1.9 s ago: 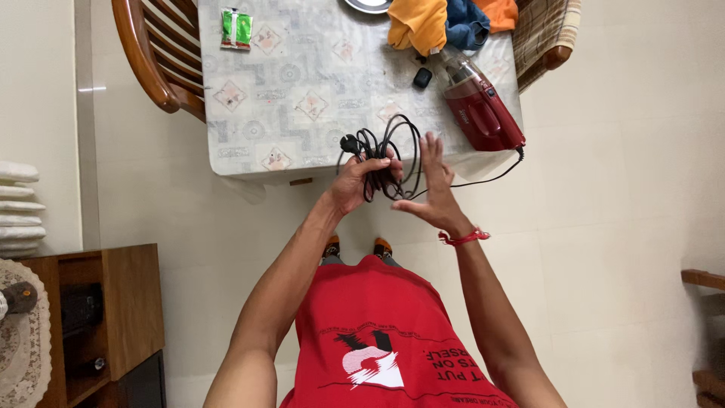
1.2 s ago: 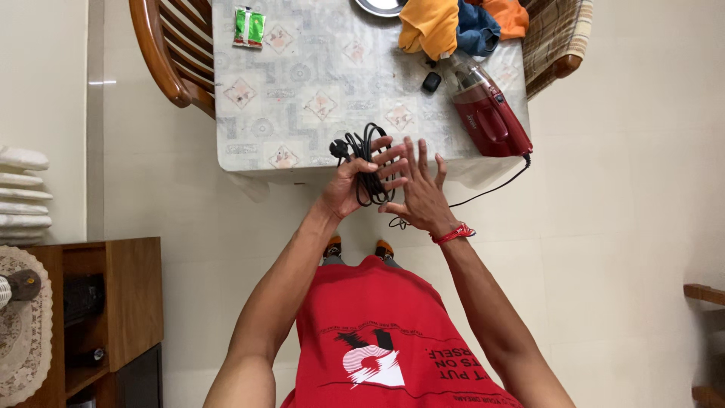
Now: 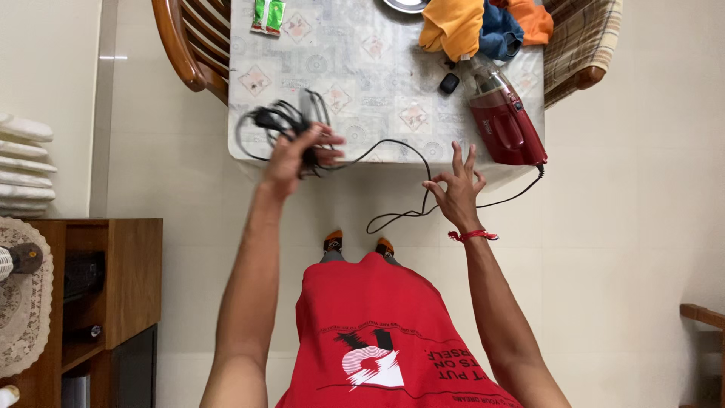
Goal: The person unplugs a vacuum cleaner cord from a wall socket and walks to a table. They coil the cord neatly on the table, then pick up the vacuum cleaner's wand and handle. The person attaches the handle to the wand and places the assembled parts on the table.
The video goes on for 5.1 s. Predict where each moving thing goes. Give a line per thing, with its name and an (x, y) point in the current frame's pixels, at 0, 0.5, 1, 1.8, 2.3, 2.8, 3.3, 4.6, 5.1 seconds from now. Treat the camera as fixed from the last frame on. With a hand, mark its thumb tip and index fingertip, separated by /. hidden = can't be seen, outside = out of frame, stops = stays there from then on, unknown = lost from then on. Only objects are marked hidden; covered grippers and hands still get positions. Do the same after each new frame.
black power cord with plug: (292, 130) (379, 166) (378, 164) (321, 116) (328, 113) (330, 126) (369, 165) (401, 183) (394, 196)
left hand: (315, 129)/(328, 131) (393, 153)/(407, 155) (399, 150)/(405, 141) (340, 117)/(341, 101) (346, 113)/(346, 97) (358, 134)/(363, 125) (385, 177)/(391, 165) (427, 196)/(422, 190) (413, 185)/(416, 195)
right hand: (423, 186)/(434, 189) (416, 174)/(416, 171) (404, 187)/(438, 153) (415, 193)/(418, 193) (402, 214)/(408, 206) (405, 197)/(404, 194) (433, 170)/(433, 172) (450, 156)/(445, 158) (411, 214)/(428, 155)

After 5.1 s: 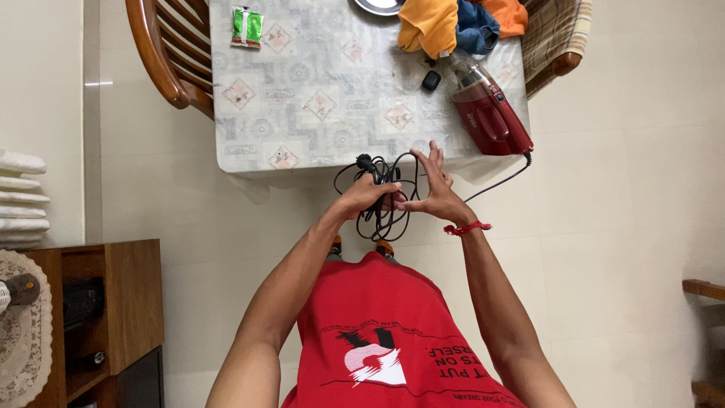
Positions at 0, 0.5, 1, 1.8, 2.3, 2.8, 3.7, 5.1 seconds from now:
black power cord with plug: (381, 195) (387, 198) (393, 196) (406, 203) (406, 179) (388, 141) (385, 135) (411, 120)
bundle of orange, blue and grey cloths: (458, 25) (458, 25) (458, 25) (458, 25) (458, 25) (458, 25) (458, 25) outside
left hand: (398, 183)/(401, 192) (389, 178)/(395, 189) (398, 182)/(418, 172) (403, 213)/(420, 224) (404, 164)/(393, 130) (383, 136)/(386, 105) (391, 164)/(387, 104) (423, 149)/(402, 92)
right hand: (399, 212)/(410, 152) (403, 186)/(406, 160) (399, 179)/(403, 160) (430, 218)/(406, 179) (416, 166)/(409, 158) (397, 137)/(404, 132) (382, 142)/(391, 107) (496, 17)/(504, 11)

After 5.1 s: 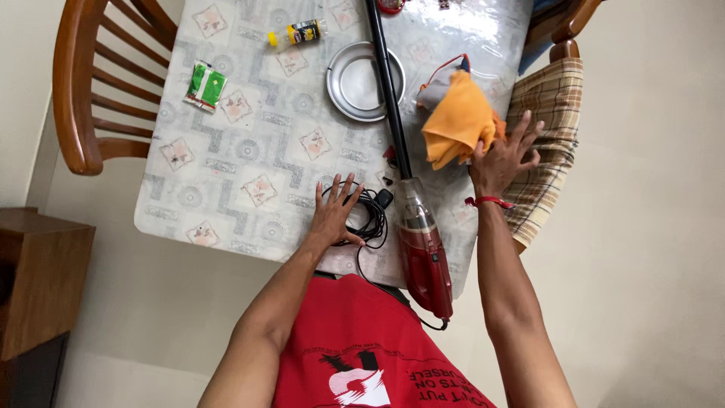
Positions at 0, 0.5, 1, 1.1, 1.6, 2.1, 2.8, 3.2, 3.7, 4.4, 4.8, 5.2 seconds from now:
red handheld vacuum cleaner body: (423, 249) (423, 249) (422, 244) (421, 243) (412, 245) (409, 244) (410, 235) (408, 232) (408, 235) (410, 232) (425, 229) (433, 232)
black extension tube: (393, 113) (393, 113) (393, 119) (393, 120) (390, 123) (382, 122) (374, 108) (374, 109) (375, 108) (370, 106) (350, 116) (291, 149)
black wand with red floor nozzle: (373, 17) (373, 17) (377, 18) (375, 15) (369, 13) (361, 13) (344, 1) (345, 1) (347, 5) (338, 4) (317, 8) (298, 35)
bundle of orange, blue and grey cloths: (462, 117) (463, 136) (450, 134) stops
left hand: (362, 250)/(361, 185) (379, 214)/(370, 160) (383, 109)/(395, 121) (382, 106)/(397, 120) (380, 107)/(396, 116) (377, 100)/(386, 118) (365, 80)/(376, 98) (356, 77)/(377, 101) (365, 66)/(380, 103) (349, 49)/(367, 87) (325, 59)/(346, 95) (287, 109)/(301, 148)
right hand: (482, 142)/(492, 139) (450, 184)/(472, 157) (393, 230)/(419, 194) (392, 230)/(418, 195) (385, 235)/(418, 197) (379, 229)/(410, 195) (382, 219)/(407, 184) (380, 222)/(409, 180) (382, 221)/(407, 187) (380, 223)/(407, 185) (405, 212)/(442, 181) (393, 196)/(427, 172)

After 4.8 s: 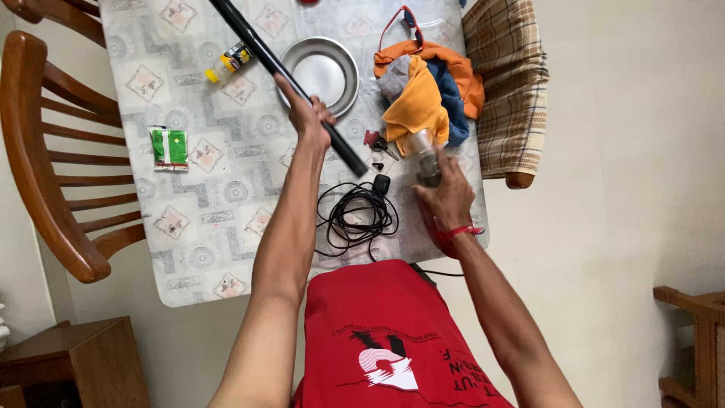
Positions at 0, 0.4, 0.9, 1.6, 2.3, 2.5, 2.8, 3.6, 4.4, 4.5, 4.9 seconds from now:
black power cord with plug: (358, 215) (358, 215) (368, 212) (380, 200) (378, 200) (373, 200) (375, 202) (370, 208) (371, 216) (371, 213) (373, 210)
black extension tube: (323, 122) (284, 180) (259, 227) (265, 226) (264, 209) (273, 209) stops
black wand with red floor nozzle: (244, 28) (241, 64) (213, 100) (228, 96) (225, 87) (237, 92) stops
left hand: (275, 76)/(310, 102) (261, 143)/(289, 174) (246, 220)/(272, 243) (255, 216)/(276, 240) (278, 208)/(258, 205) (286, 209)/(253, 193) (327, 209)/(295, 181) (387, 221)/(371, 187) (364, 186)/(368, 185) (361, 188)/(363, 186) (357, 192)/(355, 187)
right hand: (412, 190)/(436, 146) (396, 180)/(419, 144) (346, 240)/(334, 210) (353, 211)/(345, 188) (353, 211)/(349, 186) (366, 201)/(371, 175) (387, 187)/(404, 166) (408, 173)/(399, 168) (377, 205)/(380, 175) (386, 201)/(383, 177) (399, 159)/(403, 159)

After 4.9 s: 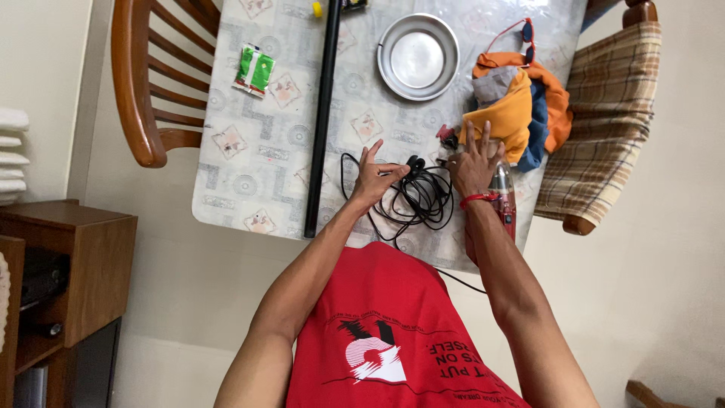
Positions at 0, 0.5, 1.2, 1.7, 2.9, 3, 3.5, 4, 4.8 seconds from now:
black power cord with plug: (413, 195) (411, 195) (407, 195) (409, 194) (409, 200) (409, 200) (403, 201) (428, 198) (445, 194)
red handheld vacuum cleaner body: (495, 210) (495, 210) (495, 210) (495, 210) (495, 210) (495, 210) (495, 210) (495, 210) (500, 227)
left hand: (408, 172)/(404, 168) (404, 165)/(399, 166) (412, 162)/(404, 160) (412, 161)/(404, 159) (410, 170)/(400, 158) (402, 176)/(391, 158) (405, 234)/(375, 176) (425, 241)/(404, 173) (425, 223)/(423, 161)
right hand: (450, 160)/(454, 161) (439, 166)/(445, 157) (431, 156)/(429, 159) (427, 156)/(426, 151) (427, 176)/(438, 154) (432, 174)/(442, 153) (401, 194)/(403, 164) (433, 200)/(426, 175) (493, 211)/(499, 192)

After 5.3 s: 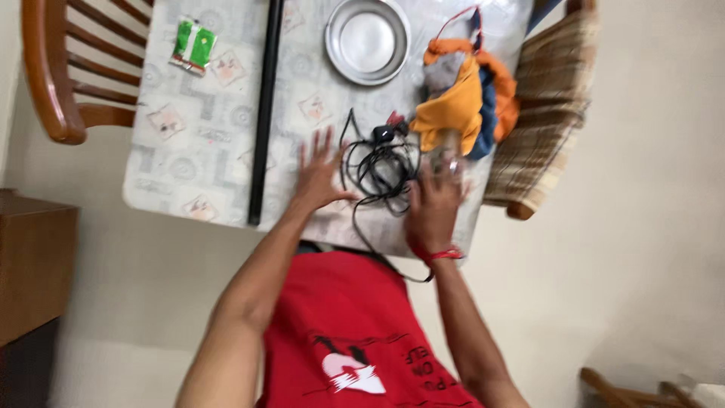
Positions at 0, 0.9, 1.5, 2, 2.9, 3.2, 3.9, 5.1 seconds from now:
red handheld vacuum cleaner body: (439, 198) (405, 196) stops
black extension tube: (262, 147) (279, 150) (299, 177) (323, 226) (321, 220) (320, 219) (330, 195) (308, 139)
black wand with red floor nozzle: (274, 28) outside (268, 7) (254, 35) (253, 43) (240, 33) (242, 35) (279, 104)
left hand: (357, 201)/(345, 138) (288, 167)/(275, 132) (296, 206)/(298, 170) (256, 91)/(287, 94) (256, 80)/(288, 97) (248, 73)/(279, 94) (223, 63)/(260, 90) (276, 155)/(291, 168)
right hand: (410, 185)/(423, 163) (301, 131)/(308, 119) (308, 95)/(306, 109) (333, 165)/(316, 184) (286, 174)/(306, 195) (286, 166)/(305, 188) (356, 124)/(335, 147) (307, 123)/(310, 121)

